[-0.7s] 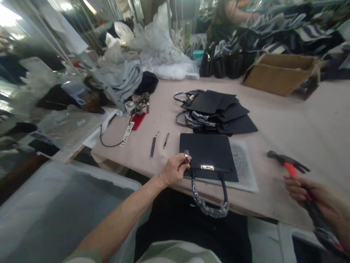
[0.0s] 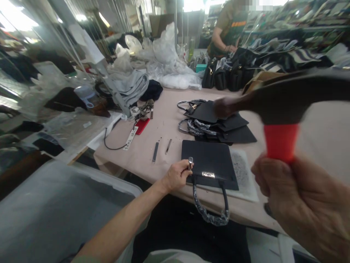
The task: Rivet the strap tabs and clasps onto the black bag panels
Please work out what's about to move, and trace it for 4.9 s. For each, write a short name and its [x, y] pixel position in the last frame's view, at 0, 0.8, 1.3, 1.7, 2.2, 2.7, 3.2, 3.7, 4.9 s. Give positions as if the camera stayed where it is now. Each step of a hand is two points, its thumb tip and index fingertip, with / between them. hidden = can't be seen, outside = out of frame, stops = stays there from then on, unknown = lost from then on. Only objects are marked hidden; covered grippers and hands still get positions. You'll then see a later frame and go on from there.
claw hammer with red and black handle: [280, 157] [270, 182] [278, 198] stops
black bag panel with wrapped handle: [208, 164] [208, 164] [209, 164] [209, 164] [211, 163] [210, 160] [209, 160] [205, 163] [199, 164]
two-pronged metal punch: [191, 164] [189, 165] [192, 175] [188, 155] [214, 158] [214, 155] [214, 156] [214, 157] [218, 173]
left hand: [190, 171]/[193, 170] [189, 171]/[194, 170] [192, 176]/[196, 174] [198, 160]/[196, 160] [223, 165]/[223, 165] [223, 163]/[223, 164] [224, 165]/[224, 165] [222, 166]/[224, 166] [220, 178]/[225, 176]
right hand: [244, 166]/[245, 177] [260, 174]/[264, 186] [241, 184]/[242, 179] [231, 184]/[235, 183] [229, 178]/[225, 180] [228, 181]/[223, 183] [227, 180]/[221, 181] [223, 187]/[221, 186] [228, 194]/[227, 200]

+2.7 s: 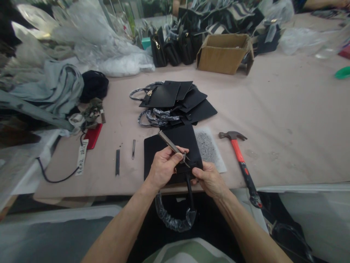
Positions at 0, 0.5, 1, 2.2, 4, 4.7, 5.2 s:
claw hammer with red and black handle: [241, 159] [241, 159] [241, 159] [241, 159] hidden [251, 162] [242, 162]
black bag panel with wrapped handle: [172, 152] [171, 152] [169, 155] [166, 157] stops
two-pronged metal punch: [173, 146] [172, 143] [175, 160] [195, 171] [187, 176] [193, 182] [128, 147]
left hand: [183, 152]/[185, 151] [184, 154]/[186, 153] [183, 155]/[186, 153] [188, 165]/[192, 161] [188, 166]/[192, 166] [191, 167]/[192, 165] [140, 142]/[143, 147]
right hand: [192, 169]/[190, 170] [191, 169]/[188, 169] [189, 177]/[189, 174] [199, 178]/[199, 183] unknown

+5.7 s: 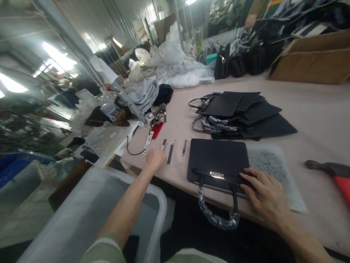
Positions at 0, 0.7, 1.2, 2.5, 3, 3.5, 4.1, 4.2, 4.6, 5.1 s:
two-pronged metal punch: [182, 146] [168, 150] stops
flat dark metal punch: [170, 154] [170, 154] [170, 154] hidden [171, 151] [177, 150] [208, 158] [208, 160] [209, 165] [211, 165]
right hand: [244, 183]/[239, 175] [246, 185]/[233, 181] [249, 188]/[238, 187] [237, 184]/[236, 176] stops

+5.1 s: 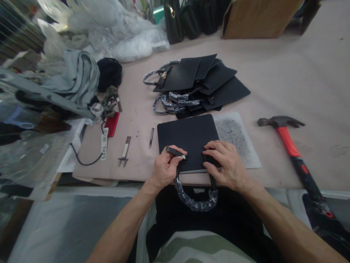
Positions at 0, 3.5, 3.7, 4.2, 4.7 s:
claw hammer with red and black handle: [294, 153] [294, 153] [294, 153] [294, 153] [291, 169]

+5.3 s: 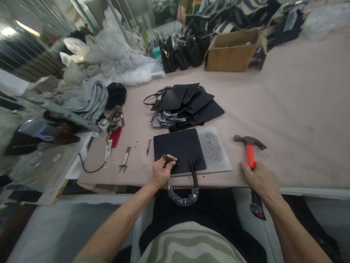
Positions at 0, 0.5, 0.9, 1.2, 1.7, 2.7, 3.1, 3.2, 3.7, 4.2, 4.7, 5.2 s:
claw hammer with red and black handle: [253, 168] [243, 166] [238, 164] [238, 164] [238, 164] [243, 165] [247, 167] [247, 169] [203, 156] [231, 156] [246, 156] [244, 160]
flat dark metal punch: [169, 159] [165, 158] [161, 155] [162, 155] [167, 157] [171, 159] [174, 158] [176, 158] [176, 158] [176, 158] [176, 158] [179, 161]
left hand: [174, 161]/[176, 160] [171, 160]/[172, 158] [169, 156]/[170, 155] [168, 157]/[169, 155] [173, 160]/[175, 157] [176, 161]/[178, 159] [178, 161]/[180, 160] stops
right hand: [242, 162]/[249, 169] [233, 160]/[244, 161] [221, 159]/[224, 156] [200, 165]/[203, 162] [201, 165]/[203, 163] [240, 161]/[246, 159] [237, 159]/[242, 159] [237, 156]/[241, 158] [197, 162]/[207, 172] unknown

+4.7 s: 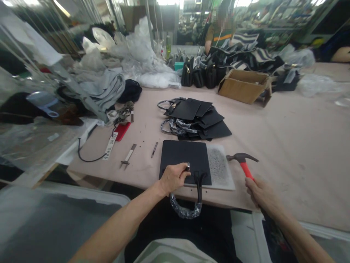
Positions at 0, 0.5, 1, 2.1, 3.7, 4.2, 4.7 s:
claw hammer with red and black handle: [250, 180] [247, 183] [247, 183] [247, 183] [249, 188] [234, 175] [221, 184]
flat dark metal punch: [188, 167] [190, 171] [146, 151] [145, 155] stops
thin round metal punch: [154, 149] [154, 149] [154, 149] [181, 161] [186, 169] stops
left hand: [188, 172]/[190, 171] [190, 171]/[191, 170] [145, 152]/[143, 151] [186, 161]/[183, 162] [187, 170]/[189, 173] stops
right hand: [246, 176]/[249, 187] [195, 175]/[195, 162] [195, 173]/[196, 162] [194, 174]/[195, 162] [241, 178]/[243, 184] [225, 181]/[230, 190] [225, 187]/[231, 199]

